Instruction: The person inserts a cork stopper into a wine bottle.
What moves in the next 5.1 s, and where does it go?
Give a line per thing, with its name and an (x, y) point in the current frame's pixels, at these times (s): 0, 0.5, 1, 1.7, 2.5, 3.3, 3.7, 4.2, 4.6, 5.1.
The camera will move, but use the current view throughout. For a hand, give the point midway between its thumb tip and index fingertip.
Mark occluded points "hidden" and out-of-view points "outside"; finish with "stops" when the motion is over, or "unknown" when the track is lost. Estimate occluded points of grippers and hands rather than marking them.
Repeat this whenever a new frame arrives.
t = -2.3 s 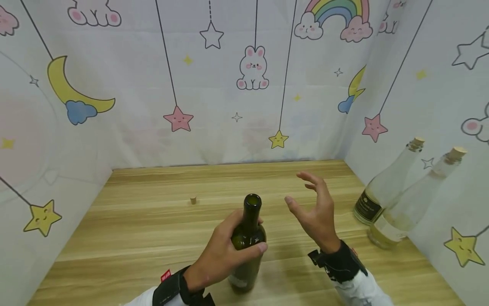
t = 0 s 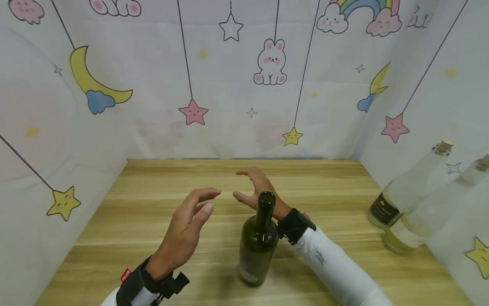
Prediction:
small cork stopper: (207, 195) (207, 195) (215, 193) (225, 191) (275, 197) (271, 186) (261, 188) (265, 191) stops
left hand: (211, 196) (197, 191) (197, 192) (212, 196) (224, 192) (260, 207) (263, 209) (266, 213) stops
right hand: (231, 182) (208, 187) (201, 189) (219, 190) (272, 194) (270, 182) (261, 186) (259, 176) (251, 174) (250, 190)

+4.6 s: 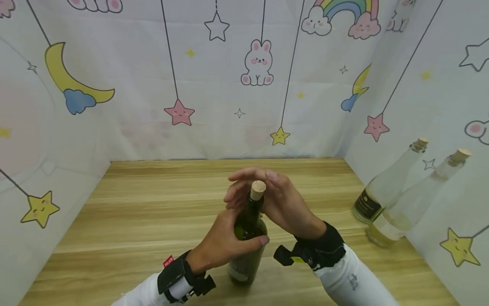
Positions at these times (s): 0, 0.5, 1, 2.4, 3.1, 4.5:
dark green wine bottle: (248, 241) (248, 241) (249, 241) (249, 241) (302, 219) hidden
small cork stopper: (258, 190) (257, 190) (257, 191) (256, 189) (327, 166) hidden
right hand: (242, 175) (242, 191) (247, 197) (235, 210) (298, 180) unknown

